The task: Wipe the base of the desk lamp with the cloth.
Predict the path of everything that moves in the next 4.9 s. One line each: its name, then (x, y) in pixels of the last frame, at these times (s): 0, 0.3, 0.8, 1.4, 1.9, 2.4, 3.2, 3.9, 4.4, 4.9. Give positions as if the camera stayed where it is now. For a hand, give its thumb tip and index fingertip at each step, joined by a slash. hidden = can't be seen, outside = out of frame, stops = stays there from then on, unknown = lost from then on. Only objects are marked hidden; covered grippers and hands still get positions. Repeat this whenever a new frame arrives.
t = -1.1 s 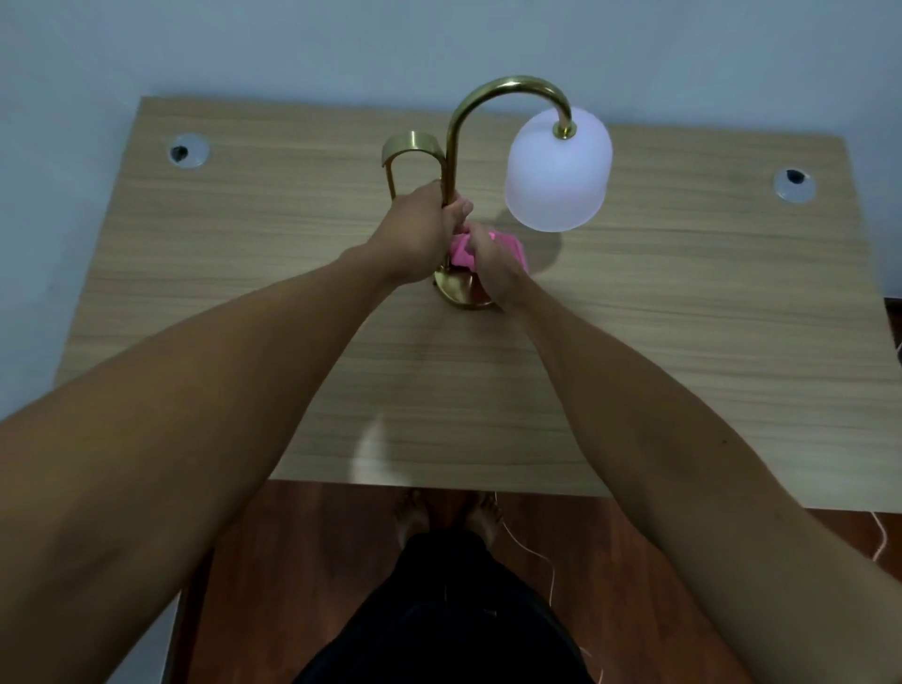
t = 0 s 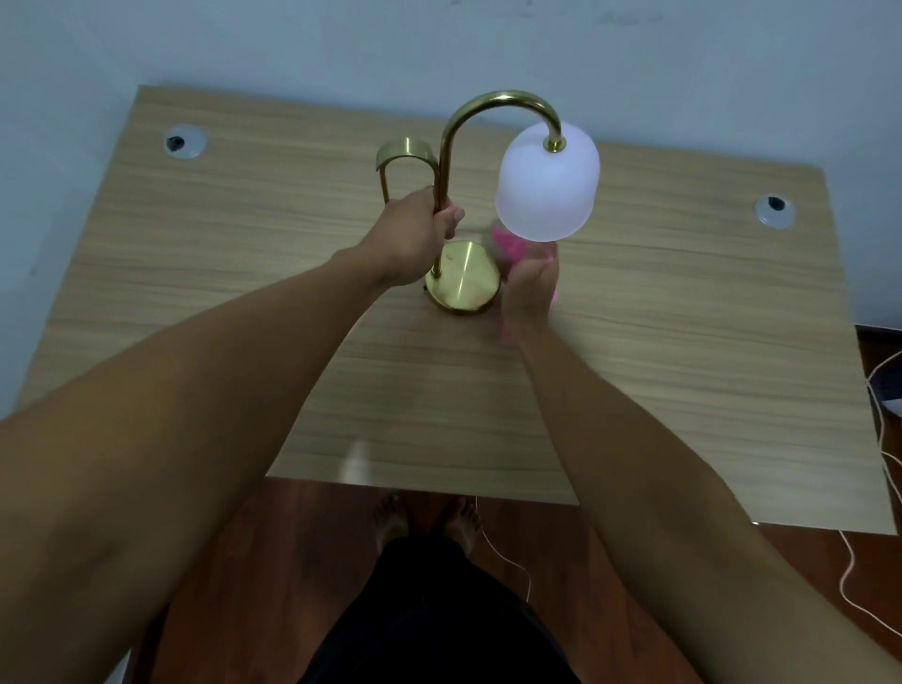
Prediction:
pink cloth: (516, 250) (497, 262) (496, 311) (479, 293) (488, 264) (472, 300) (473, 307) (476, 306) (555, 268) (461, 319)
right hand: (527, 250)/(515, 242) (449, 266)/(433, 244) (500, 299)/(464, 313) (482, 251)/(488, 243) (429, 297)/(447, 243) (451, 338)/(442, 302) (429, 323)/(442, 280) (430, 327)/(427, 288) (547, 272)/(549, 240) (413, 314)/(457, 302)

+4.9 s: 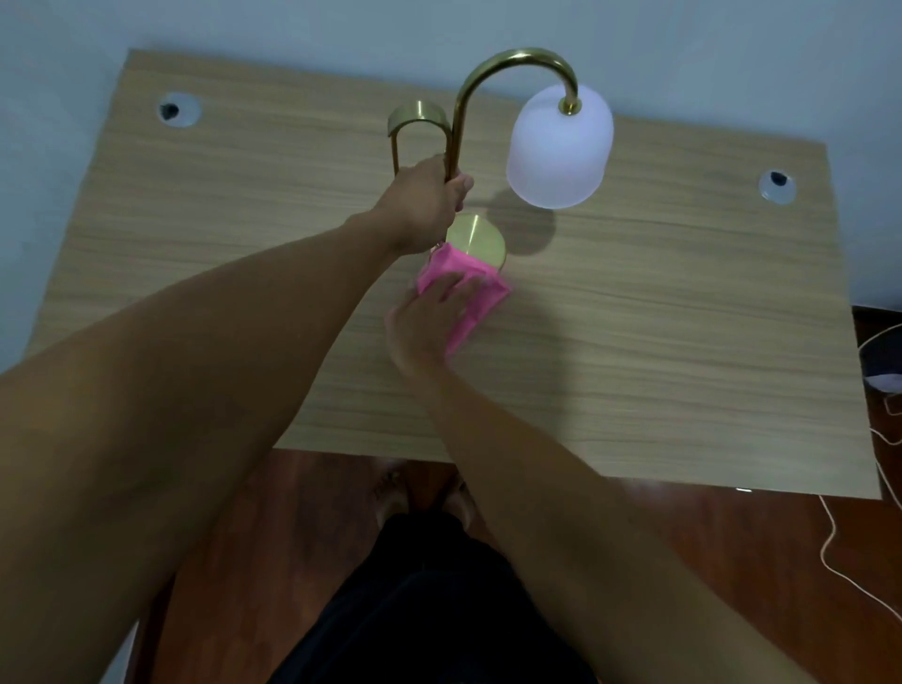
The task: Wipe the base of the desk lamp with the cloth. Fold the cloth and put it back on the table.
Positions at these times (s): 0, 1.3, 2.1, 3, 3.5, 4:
pink cloth: (467, 292) (488, 267) (452, 344) (679, 379) (704, 391) (713, 406)
left hand: (465, 175)/(460, 196) (467, 173)/(464, 192) (424, 226)/(411, 274) (667, 323)/(656, 326) (672, 353)/(659, 358) (680, 363)/(648, 374)
right hand: (418, 287)/(462, 275) (472, 301)/(482, 263) (446, 331)/(454, 317) (738, 355)/(704, 345) (758, 357)/(737, 364) (786, 378)/(765, 369)

